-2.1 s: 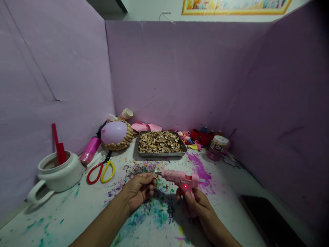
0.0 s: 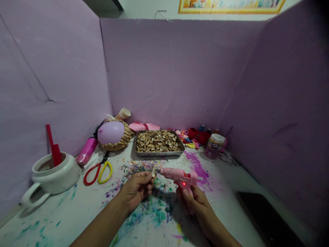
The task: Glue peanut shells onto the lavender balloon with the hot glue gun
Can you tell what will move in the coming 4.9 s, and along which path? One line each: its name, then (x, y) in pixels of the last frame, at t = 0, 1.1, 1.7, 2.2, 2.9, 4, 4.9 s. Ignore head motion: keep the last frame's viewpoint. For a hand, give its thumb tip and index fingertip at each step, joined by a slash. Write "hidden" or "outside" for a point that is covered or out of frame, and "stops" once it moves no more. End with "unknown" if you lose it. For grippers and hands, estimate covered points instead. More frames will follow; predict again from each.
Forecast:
right hand: (183, 188)/(180, 195) (182, 190)/(181, 202) (182, 189)/(177, 199) (182, 190)/(176, 197) (181, 190)/(174, 191) (182, 189)/(177, 194) (182, 189)/(176, 188)

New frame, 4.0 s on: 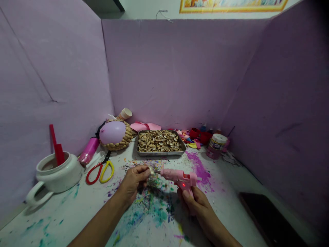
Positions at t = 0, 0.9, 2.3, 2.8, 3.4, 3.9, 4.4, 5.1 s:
pink hot glue gun: (181, 178) (182, 179) (194, 167) (203, 157) (197, 161) stops
lavender balloon with peanut shells: (115, 134) (115, 134) (115, 134) (115, 134) (115, 134) (113, 135) (124, 147) (157, 184)
peanut shell half: (152, 171) (155, 176) (154, 174) (150, 171) (83, 112) (85, 123) (85, 116) (129, 170)
left hand: (153, 171)/(150, 174) (156, 175)/(153, 179) (155, 172)/(151, 177) (150, 168)/(148, 174) (87, 114)/(85, 113) (88, 123)/(86, 123) (88, 120)/(85, 118) (132, 172)/(129, 169)
right hand: (183, 189)/(178, 194) (184, 189)/(177, 188) (196, 174)/(185, 179) (194, 157)/(200, 161) (156, 142)/(158, 144) (123, 126)/(124, 127) unknown

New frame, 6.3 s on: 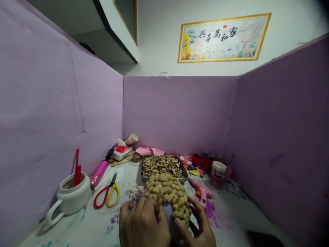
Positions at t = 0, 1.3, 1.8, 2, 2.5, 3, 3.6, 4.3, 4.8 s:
lavender balloon with peanut shells: (164, 202) (159, 206) (159, 205) (159, 205) (149, 198) (124, 161) (130, 161) stops
left hand: (155, 205)/(158, 212) (153, 213)/(153, 183) (154, 214)/(154, 183) (154, 212)/(154, 183) (137, 198)/(136, 175) (119, 160)/(116, 150) (128, 161)/(127, 150) stops
right hand: (180, 214)/(188, 199) (175, 209)/(170, 202) (173, 207)/(168, 200) (173, 207)/(168, 199) (169, 192)/(168, 182) (134, 159)/(133, 152) (175, 157)/(174, 158) (151, 164)/(153, 162) (155, 167)/(157, 166)

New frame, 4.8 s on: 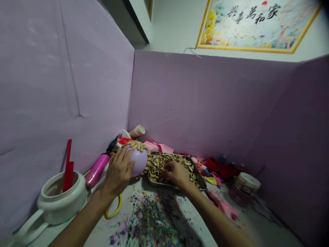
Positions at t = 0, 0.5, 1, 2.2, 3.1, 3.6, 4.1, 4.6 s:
pink hot glue gun: (223, 206) (223, 206) (223, 206) (226, 210) (208, 217) (205, 215) (217, 239) (210, 245)
peanut shell half: hidden (165, 188) (182, 233) (181, 240) outside outside (168, 222) (170, 227)
left hand: (132, 160)/(133, 149) (146, 181)/(148, 178) (181, 233)/(180, 233) (180, 241)/(178, 242) outside outside (166, 225)/(167, 227) (168, 227)/(168, 230)
right hand: (165, 169)/(167, 168) (166, 186)/(167, 189) (188, 230)/(183, 245) (228, 207)/(225, 206) outside (192, 244)/(194, 232) outside outside

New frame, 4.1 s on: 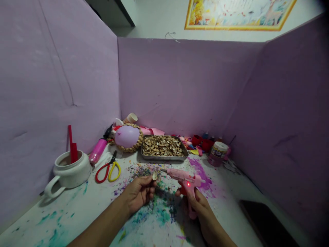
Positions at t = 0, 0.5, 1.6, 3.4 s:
pink hot glue gun: (186, 179) (182, 183) (183, 183) (179, 186)
right hand: (187, 190)/(177, 193) (182, 194)/(176, 200) (182, 193)/(180, 200) (180, 198)/(177, 200)

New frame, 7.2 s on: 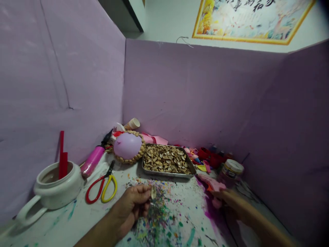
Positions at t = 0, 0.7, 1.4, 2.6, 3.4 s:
lavender balloon with peanut shells: (129, 147) (136, 159) (149, 181) (182, 214) (183, 215)
peanut shell half: (153, 192) (110, 135) (125, 157) hidden hidden
left hand: (154, 192)/(149, 195) (108, 134)/(107, 134) (122, 159)/(124, 157) (160, 221)/(163, 217) (179, 233)/(186, 237)

